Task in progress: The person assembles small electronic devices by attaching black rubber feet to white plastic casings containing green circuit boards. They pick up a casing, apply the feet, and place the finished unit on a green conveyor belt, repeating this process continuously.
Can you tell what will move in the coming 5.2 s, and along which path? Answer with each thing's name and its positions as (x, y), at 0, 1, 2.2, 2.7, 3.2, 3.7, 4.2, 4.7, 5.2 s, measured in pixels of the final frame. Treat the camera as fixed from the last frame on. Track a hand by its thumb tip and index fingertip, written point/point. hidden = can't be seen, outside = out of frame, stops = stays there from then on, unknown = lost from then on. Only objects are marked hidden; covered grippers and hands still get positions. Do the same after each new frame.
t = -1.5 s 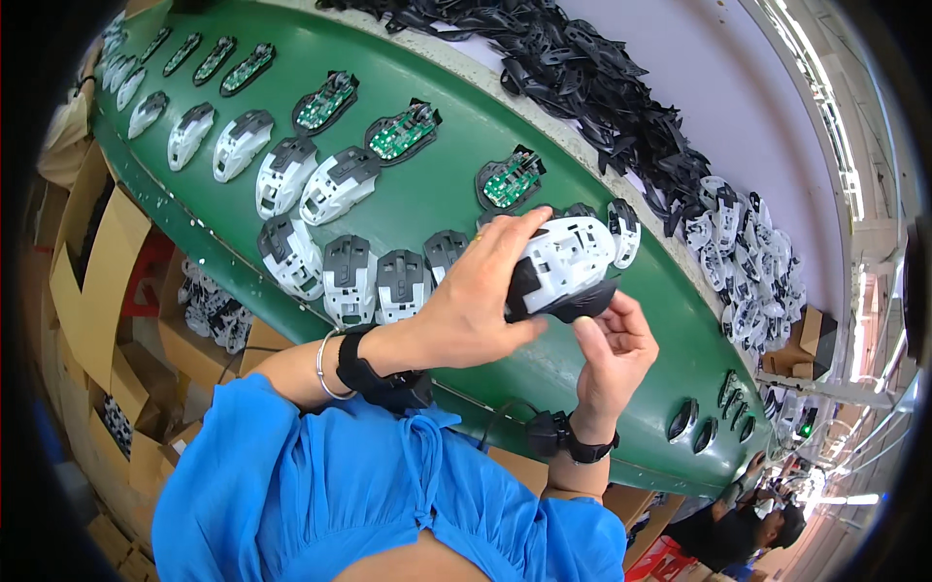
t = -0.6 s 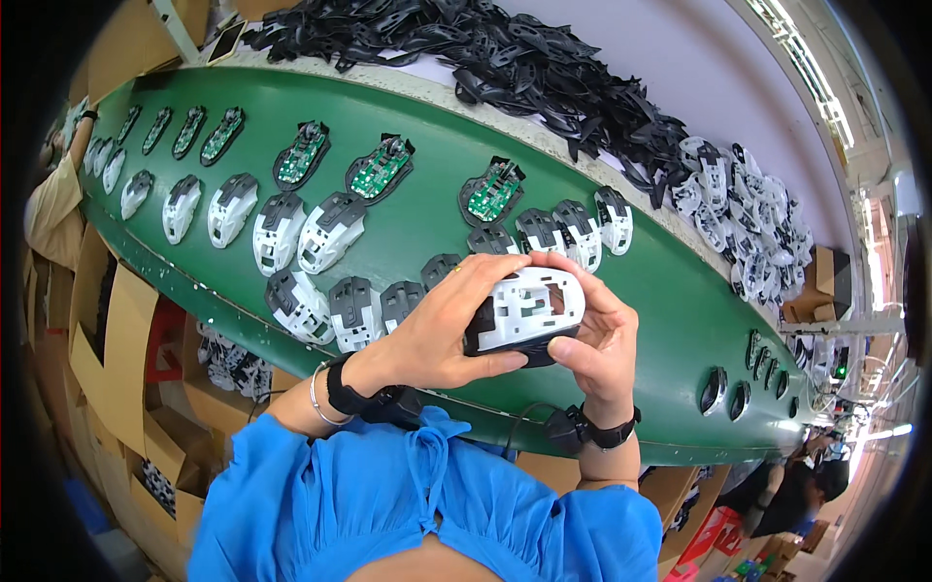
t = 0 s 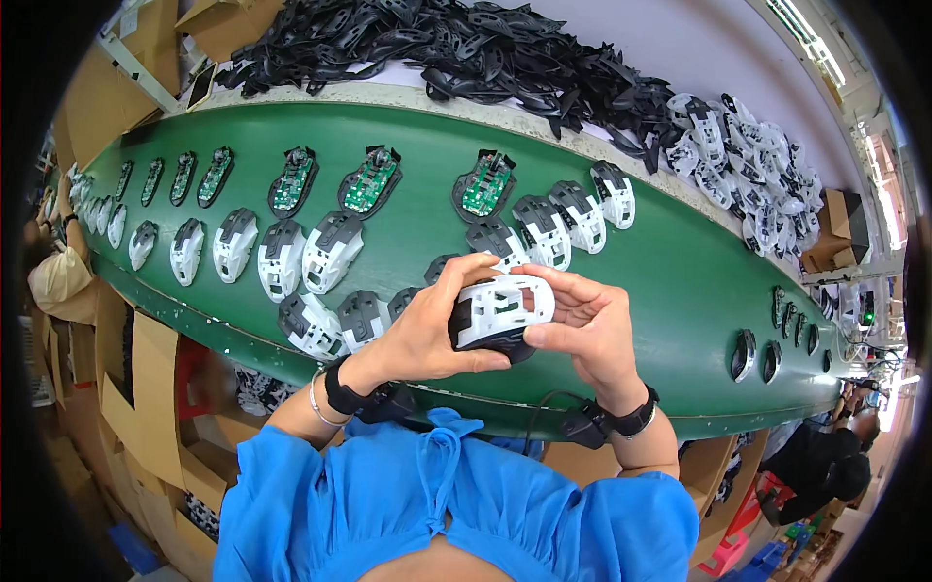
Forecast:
white and black mouse casing: (501, 310) (535, 319) (722, 360) stops
white and black mouse casing: (613, 194) (613, 194) (608, 234) (578, 267) (590, 289) (601, 309) (543, 261) (525, 272) (514, 268)
white and black mouse casing: (578, 215) (578, 215) (567, 251) (512, 337) stops
curved black side grip: (505, 346) (534, 340) hidden hidden hidden hidden hidden hidden hidden
curved black side grip: hidden hidden hidden (612, 135) (639, 221) (645, 278) (638, 242) (574, 289) (570, 283)
white and black mouse casing: (542, 230) (542, 230) (526, 254) (484, 253) (483, 284) stops
white and black mouse casing: (498, 244) (498, 244) (480, 272) (424, 257) (424, 281) stops
white and black mouse casing: (441, 271) (441, 271) (430, 270) (389, 241) stops
white and black mouse casing: (406, 304) (406, 304) (378, 234) (347, 221) stops
white and black mouse casing: (364, 320) (364, 320) (315, 250) (295, 234) stops
white and black mouse casing: (332, 252) (332, 252) (314, 196) (318, 174) stops
black base with green circuit board: (370, 182) (370, 182) (285, 173) (279, 156) stops
left hand: (505, 368)/(502, 266) (503, 370)/(522, 289) (415, 314)/(442, 306) (490, 323)/(515, 274) (585, 337)/(598, 318) (592, 337)/(591, 281) (551, 253)/(544, 231) (525, 249)/(533, 241) (529, 267)/(530, 233)
right hand: (531, 331)/(527, 264) (546, 341)/(542, 292) (543, 275)/(576, 231) (619, 141)/(626, 132) (653, 226)/(656, 223) (655, 287)/(658, 303) (649, 239)/(648, 247) (583, 304)/(586, 279) (577, 296)/(581, 283)

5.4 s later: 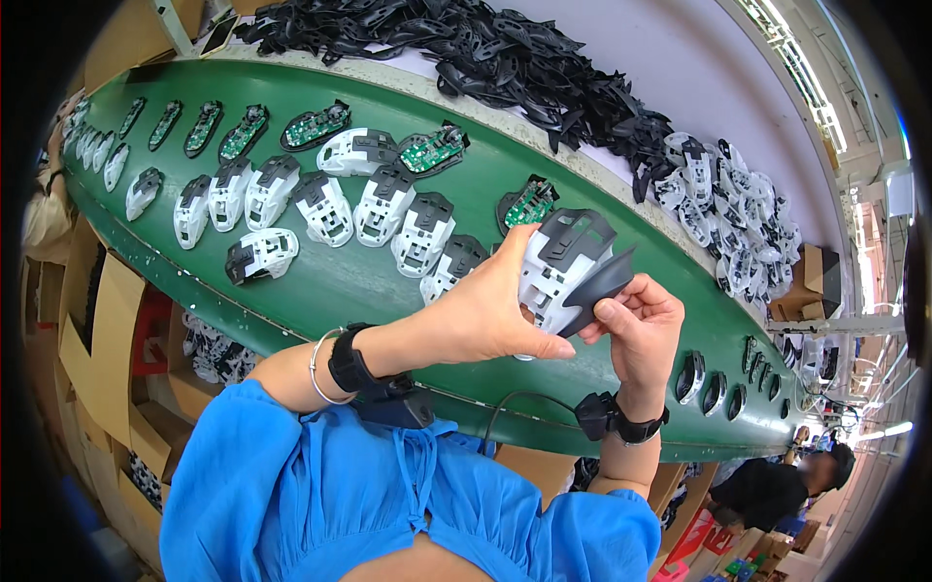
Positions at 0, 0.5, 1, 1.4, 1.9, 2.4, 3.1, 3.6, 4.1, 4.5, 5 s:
white and black mouse casing: (562, 269) (564, 267) (544, 268) (530, 314) (511, 284) (490, 203) (390, 215) (392, 207) (353, 184) (402, 260) (406, 211)
curved black side grip: (599, 288) (595, 291) (578, 303) (554, 358) (519, 322) (489, 236) hidden hidden hidden hidden hidden
curved black side grip: hidden hidden hidden hidden hidden hidden hidden (487, 98) (494, 96) (460, 193) (587, 187)
left hand: (572, 347)/(556, 240) (545, 336)/(548, 221) (517, 331)/(534, 215) (476, 365)/(533, 268) (474, 350)/(511, 249) (470, 267)/(481, 181) (394, 213)/(418, 204) (397, 207)/(427, 198) (361, 238)/(371, 158) (388, 317)/(428, 213) (416, 240)/(439, 192)
right hand: (600, 302)/(607, 299) (570, 306)/(576, 250) (553, 317)/(580, 224) (523, 385)/(551, 251) (538, 322)/(541, 239) (490, 219)/(518, 169) (489, 83)/(483, 89) (509, 99)/(505, 90) (505, 86)/(507, 79) (509, 152)/(525, 112) (586, 192)/(580, 176)

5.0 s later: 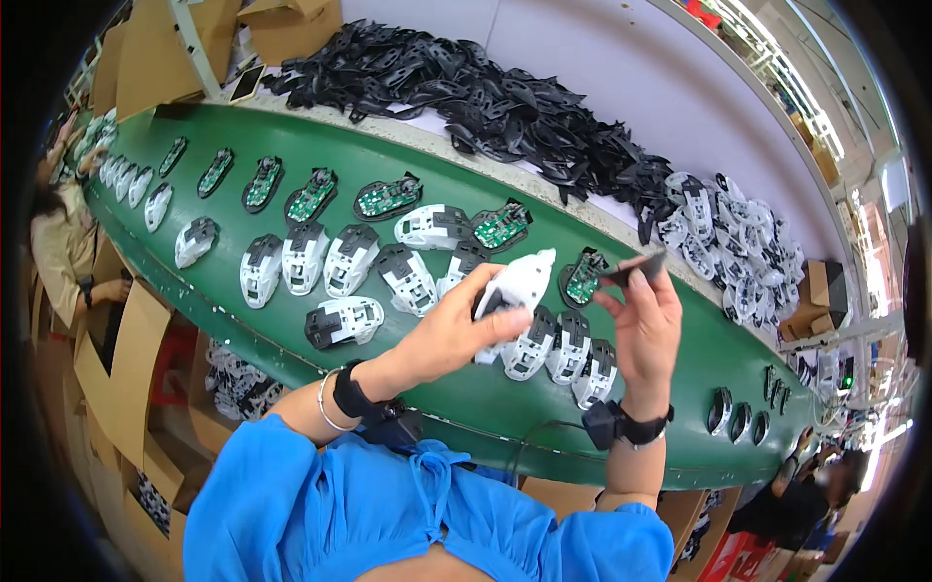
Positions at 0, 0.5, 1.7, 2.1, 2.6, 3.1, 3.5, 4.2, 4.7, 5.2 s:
white and black mouse casing: (513, 295) (525, 281) (502, 322) (502, 318) (493, 315) (501, 355) (671, 361) (691, 410) stops
white and black mouse casing: (594, 374) (594, 374) (594, 374) (594, 374) (594, 374) (594, 374) (594, 374) (579, 363) (512, 309) (485, 352)
curved black side grip: (635, 269) (563, 328) (504, 357) (496, 340) (495, 337) (495, 385) (662, 370) hidden hidden hidden
curved black side grip: hidden hidden hidden hidden hidden hidden hidden hidden (566, 169) (590, 170)
white and black mouse casing: (568, 348) (568, 348) (568, 348) (568, 348) (568, 348) (568, 348) (568, 348) (552, 335) (498, 269) (501, 281)
white and black mouse casing: (529, 345) (529, 345) (529, 345) (529, 345) (529, 345) (529, 345) (529, 345) (516, 318) (456, 253) (456, 253)
white and black mouse casing: (502, 299) (502, 299) (502, 299) (502, 299) (502, 299) (502, 299) (502, 299) (491, 271) (449, 211) (449, 211)
white and black mouse casing: (463, 268) (463, 268) (463, 268) (463, 268) (463, 268) (463, 268) (463, 268) (449, 252) (416, 181) (416, 181)
white and black mouse casing: (433, 227) (433, 227) (433, 227) (433, 227) (433, 227) (433, 227) (433, 227) (418, 218) (375, 174) (375, 174)
black base with green circuit board: (389, 196) (389, 196) (389, 196) (389, 196) (389, 196) (389, 196) (389, 196) (390, 190) (351, 148) (351, 148)
left hand: (523, 318)/(525, 274) (532, 297)/(514, 259) (497, 370)/(502, 288) (499, 349)/(501, 296) (467, 360)/(484, 306) (463, 393)/(500, 334) (520, 396)/(553, 342) (501, 352)/(531, 308) (507, 335)/(514, 283) (466, 379)/(506, 345)
right hand: (635, 274)/(630, 260) (571, 328)/(580, 303) (531, 342)/(527, 278) (520, 333)/(518, 287) (499, 348)/(505, 297) (517, 397)/(517, 330) (669, 372)/(681, 358) (561, 385)/(581, 340) (569, 163)/(574, 170) (595, 175)/(597, 176)

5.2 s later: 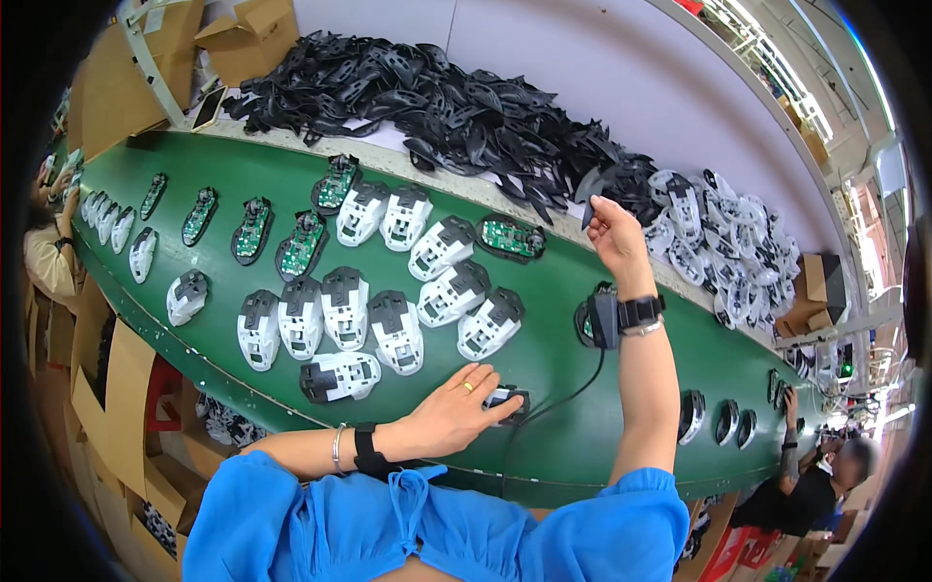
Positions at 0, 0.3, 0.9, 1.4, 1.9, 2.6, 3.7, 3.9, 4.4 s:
white and black mouse casing: (498, 404) (482, 372) (400, 381) (395, 357) (377, 351) (336, 389) (418, 398) (432, 393) (433, 405)
curved black side grip: (590, 196) (618, 279) (514, 365) (505, 354) (504, 347) (438, 430) hidden hidden hidden
left hand: (477, 419)/(515, 387) (484, 400)/(481, 335) (454, 329)/(458, 305) (486, 409)/(443, 292) (471, 392)/(437, 291) (415, 441)/(438, 348) (409, 404)/(416, 347) (394, 390)/(408, 347) (398, 396)/(410, 340)
right hand: (596, 201)/(598, 202) (619, 293)/(619, 286) (513, 388)/(522, 368) (504, 378)/(515, 346) (479, 373)/(479, 331) (447, 450)/(458, 300) (463, 344)/(467, 320) (485, 366)/(493, 345) (502, 396)/(511, 375)

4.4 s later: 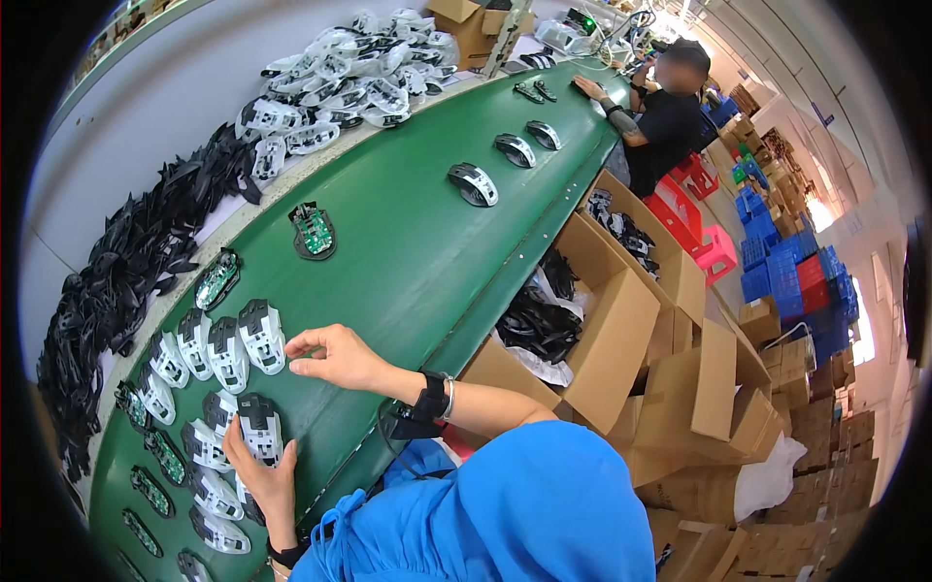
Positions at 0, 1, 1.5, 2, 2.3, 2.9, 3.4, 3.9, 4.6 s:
white and black mouse casing: (259, 432) (251, 421) (235, 455) (264, 166) (423, 202) (484, 280) (487, 280) (519, 233) (261, 392)
left hand: (284, 450)/(234, 419) (269, 442)/(225, 418) (253, 501)/(236, 442) (285, 186)/(254, 152) (433, 211)/(404, 190) (502, 287)/(473, 276) (502, 291)/(476, 273) (530, 237)/(521, 240) (281, 456)/(264, 394)
right hand: (296, 369)/(289, 351) (396, 401)/(389, 380) (494, 325)/(490, 314) (693, 193)/(696, 191) (669, 218)/(667, 220) (614, 258)/(612, 250) (626, 254)/(627, 252) (656, 210)/(658, 209) (295, 392)/(280, 382)

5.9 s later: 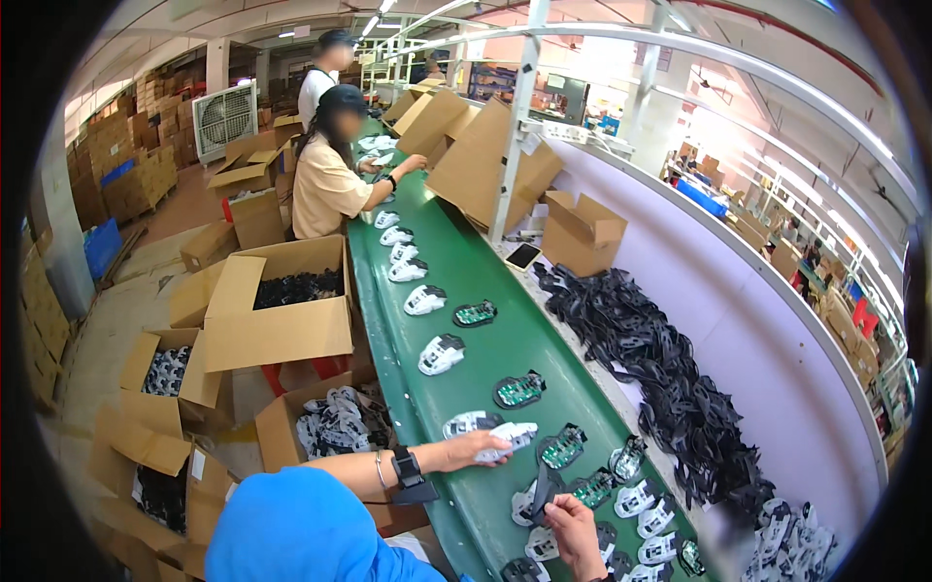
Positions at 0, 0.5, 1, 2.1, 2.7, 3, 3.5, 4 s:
white and black mouse casing: (504, 441) (602, 556) outside (627, 581) (619, 565) (614, 560) stops
curved black side grip: (543, 490) (648, 549) outside outside outside outside stops
left hand: (506, 444)/(515, 446) (583, 569)/(617, 544) outside (619, 561)/(622, 562) outside/(618, 550) outside/(614, 532) outside/(614, 533) outside/(617, 533)
right hand: (547, 508)/(551, 503) (640, 567)/(648, 561) outside outside outside outside (606, 581)/(622, 561) (612, 581)/(631, 564)

